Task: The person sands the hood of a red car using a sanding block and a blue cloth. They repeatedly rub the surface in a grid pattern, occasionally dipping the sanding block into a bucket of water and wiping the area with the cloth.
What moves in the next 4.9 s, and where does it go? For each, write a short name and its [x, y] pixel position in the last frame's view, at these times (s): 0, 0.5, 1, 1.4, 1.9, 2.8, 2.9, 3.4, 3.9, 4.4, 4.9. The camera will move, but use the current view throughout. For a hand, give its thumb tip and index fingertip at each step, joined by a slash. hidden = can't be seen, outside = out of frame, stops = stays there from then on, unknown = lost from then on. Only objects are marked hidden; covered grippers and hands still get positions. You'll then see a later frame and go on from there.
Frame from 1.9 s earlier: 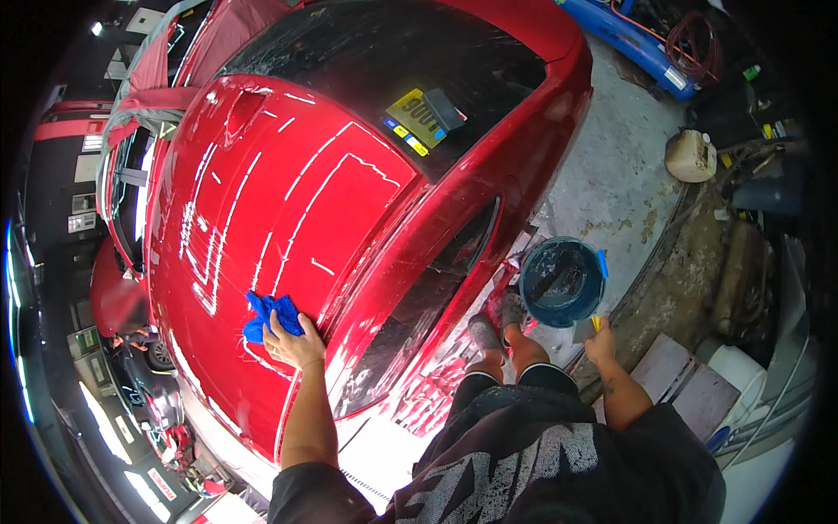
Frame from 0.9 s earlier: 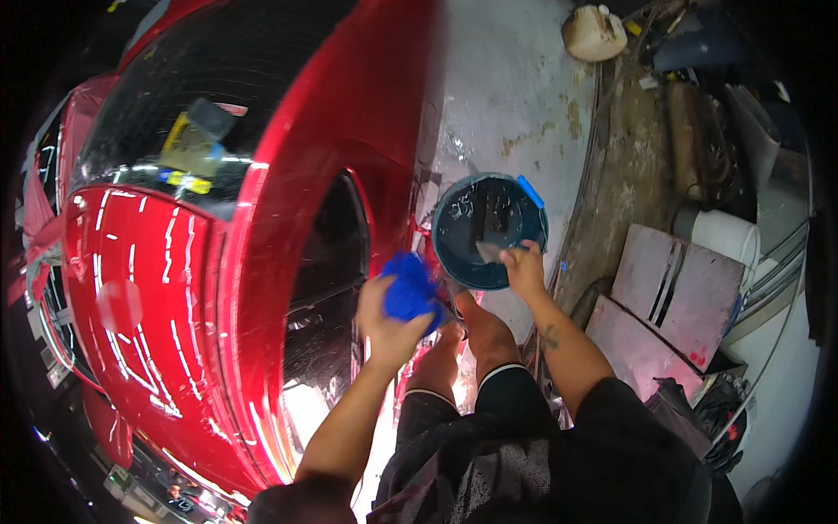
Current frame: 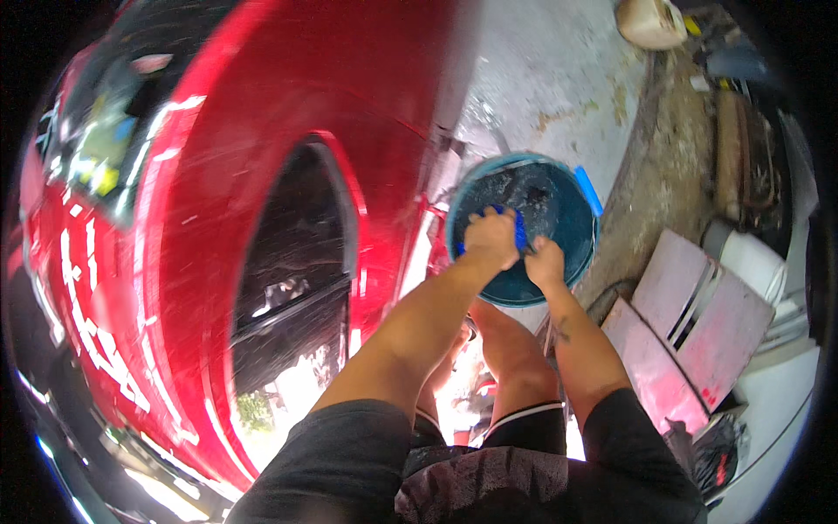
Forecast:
blue cloth: [512, 229] [84, 323] [106, 350] [119, 355] [124, 355] stops
yellow sanding block with grey sandpaper: [530, 249] [557, 291] [65, 200] [97, 200] [98, 202] [55, 170] stops
left hand: [508, 249]/[503, 219] [131, 351]/[75, 318] [138, 344]/[96, 350] [158, 354]/[106, 358] [164, 357]/[114, 358] [167, 360]/[115, 361] [165, 361]/[115, 362] [167, 364]/[117, 364] [162, 368]/[115, 364] unknown
right hand: [527, 251]/[532, 248] [556, 274]/[554, 236] [78, 234]/[67, 199] [116, 251]/[98, 216] [118, 255]/[93, 219] [60, 190]/[58, 176] [56, 185]/[55, 173] [51, 179]/[50, 170] stops

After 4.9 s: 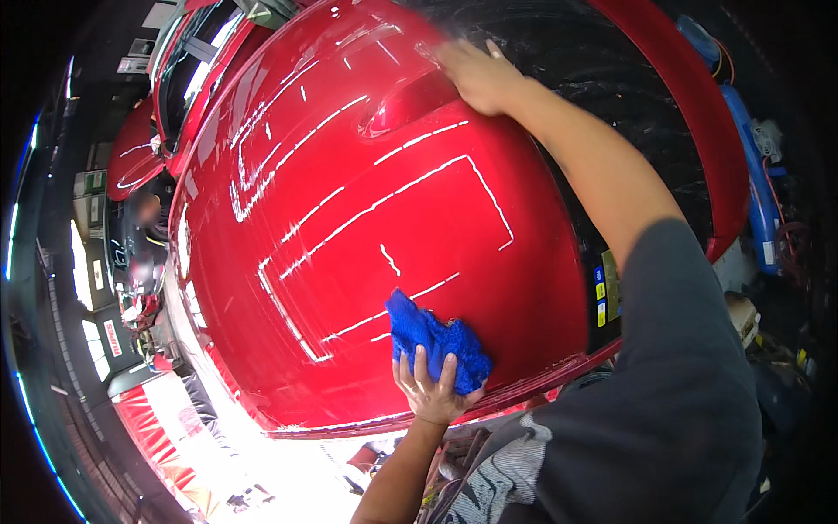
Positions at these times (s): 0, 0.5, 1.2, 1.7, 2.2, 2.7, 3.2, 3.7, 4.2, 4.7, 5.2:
yellow sanding block with grey sandpaper: [449, 52] [465, 76] [469, 59] [473, 66] [484, 77] [493, 99] [474, 105] [571, 265] [564, 260] [560, 333] [525, 359]
left hand: [485, 383]/[454, 353] [480, 385]/[450, 359] [484, 380]/[454, 353] [482, 377]/[452, 350] [478, 375]/[451, 350] [477, 374]/[450, 350] [477, 375]/[448, 350] [477, 374]/[450, 350] [468, 363]/[441, 339] [466, 353]/[437, 328] [465, 349]/[436, 327]
right hand: [451, 74]/[441, 49] [463, 101]/[450, 75] [469, 82]/[459, 56] [470, 88]/[465, 62] [476, 101]/[471, 73] [475, 127]/[477, 93] [459, 128]/[460, 94] [555, 305]/[558, 266] [550, 293]/[554, 256] [528, 351]/[553, 325] [486, 375]/[515, 352]

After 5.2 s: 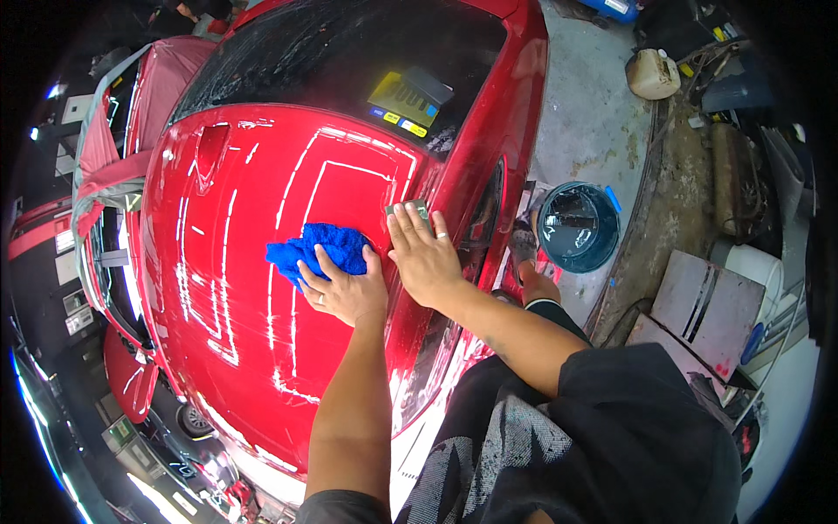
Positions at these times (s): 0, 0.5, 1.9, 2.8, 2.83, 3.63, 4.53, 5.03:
blue cloth: [319, 254] [321, 247] [319, 256] [285, 334] stops
yellow sanding block with grey sandpaper: [407, 214] [414, 130] [339, 147] [443, 146] [440, 144] [254, 110] [264, 146] [261, 115]
left hand: [364, 251]/[315, 246] [370, 244]/[318, 239] [388, 259]/[337, 251] [322, 347]/[306, 380] [319, 346]/[310, 378] [346, 328]/[332, 371] stops
right hand: [390, 252]/[393, 215] [400, 161]/[400, 128] [354, 177]/[331, 156] [457, 147]/[450, 137] [449, 147]/[442, 136] [263, 108]/[246, 98] [277, 131]/[251, 123] [275, 114]/[252, 108]

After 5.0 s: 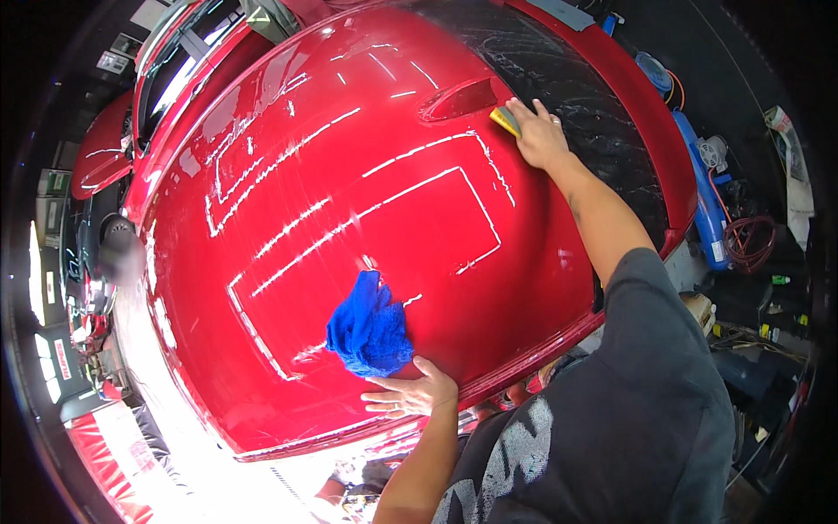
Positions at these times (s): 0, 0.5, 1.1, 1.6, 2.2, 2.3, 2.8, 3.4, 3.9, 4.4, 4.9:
yellow sanding block with grey sandpaper: [507, 121] [431, 170] [507, 128] [514, 128] [470, 147] [403, 191] [477, 155] [500, 111] [477, 141] [467, 155] [436, 158]
right hand: [519, 136]/[507, 106] [457, 171]/[440, 139] [512, 145]/[500, 113] [516, 145]/[505, 112] [486, 164]/[483, 128] [434, 188]/[424, 151] [499, 154]/[486, 123] [517, 126]/[506, 99] [488, 151]/[479, 119] [483, 158]/[469, 124] [460, 160]/[440, 126]

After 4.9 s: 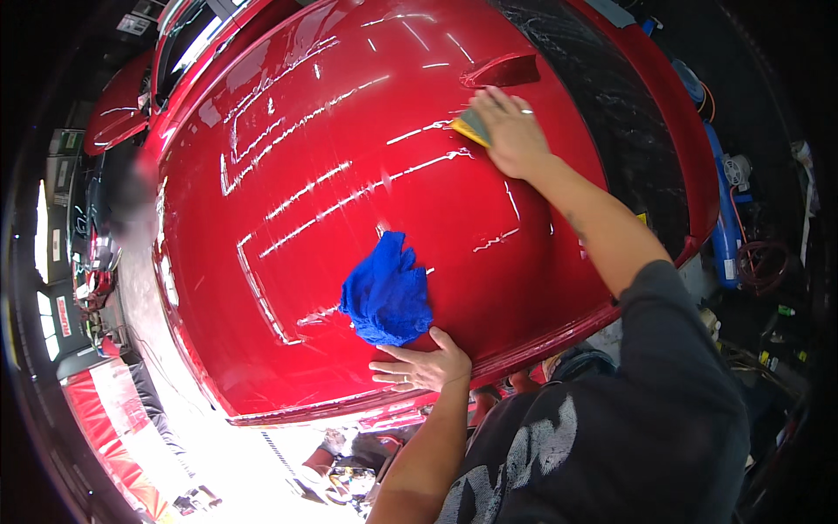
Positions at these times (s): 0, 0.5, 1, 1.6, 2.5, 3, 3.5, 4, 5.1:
yellow sanding block with grey sandpaper: [473, 126] [429, 114] [424, 95] [437, 134] [495, 153] [558, 165] [485, 101] [447, 120] [434, 75]
right hand: [497, 132]/[480, 95] [451, 123]/[444, 84] [445, 111]/[446, 76] [451, 138]/[452, 99] [491, 169]/[498, 138] [566, 163]/[570, 154] [486, 124]/[483, 98] [448, 137]/[454, 102] [432, 101]/[446, 73]

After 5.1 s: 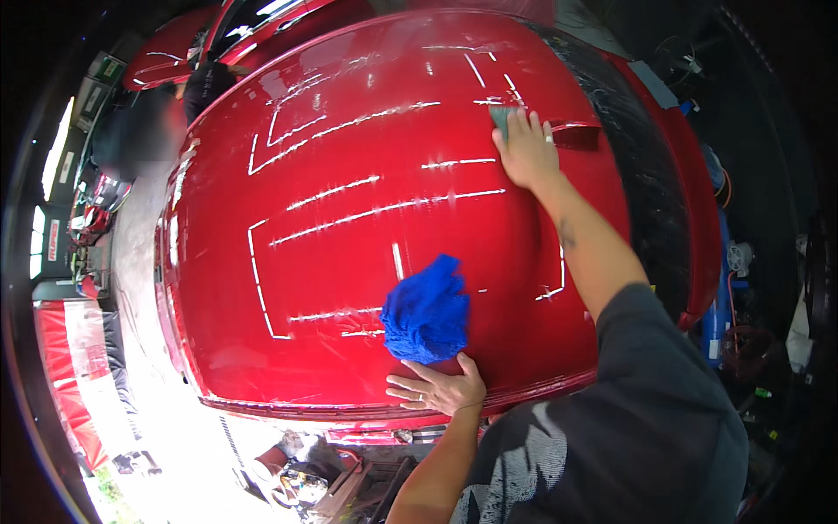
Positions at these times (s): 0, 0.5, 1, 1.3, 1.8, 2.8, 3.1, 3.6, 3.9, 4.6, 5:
yellow sanding block with grey sandpaper: [505, 121] [494, 133] [501, 155] [603, 178] [522, 156] [500, 151] [590, 168] [491, 154] [609, 171] [587, 171] [493, 110]
right hand: [498, 145]/[515, 122] [496, 156]/[507, 128] [511, 173]/[521, 142] [600, 199]/[600, 172] [507, 175]/[519, 148] [498, 172]/[505, 144] [581, 183]/[582, 158] [478, 179]/[485, 151] [604, 187]/[606, 166] [578, 193]/[579, 168] [482, 131]/[489, 108]

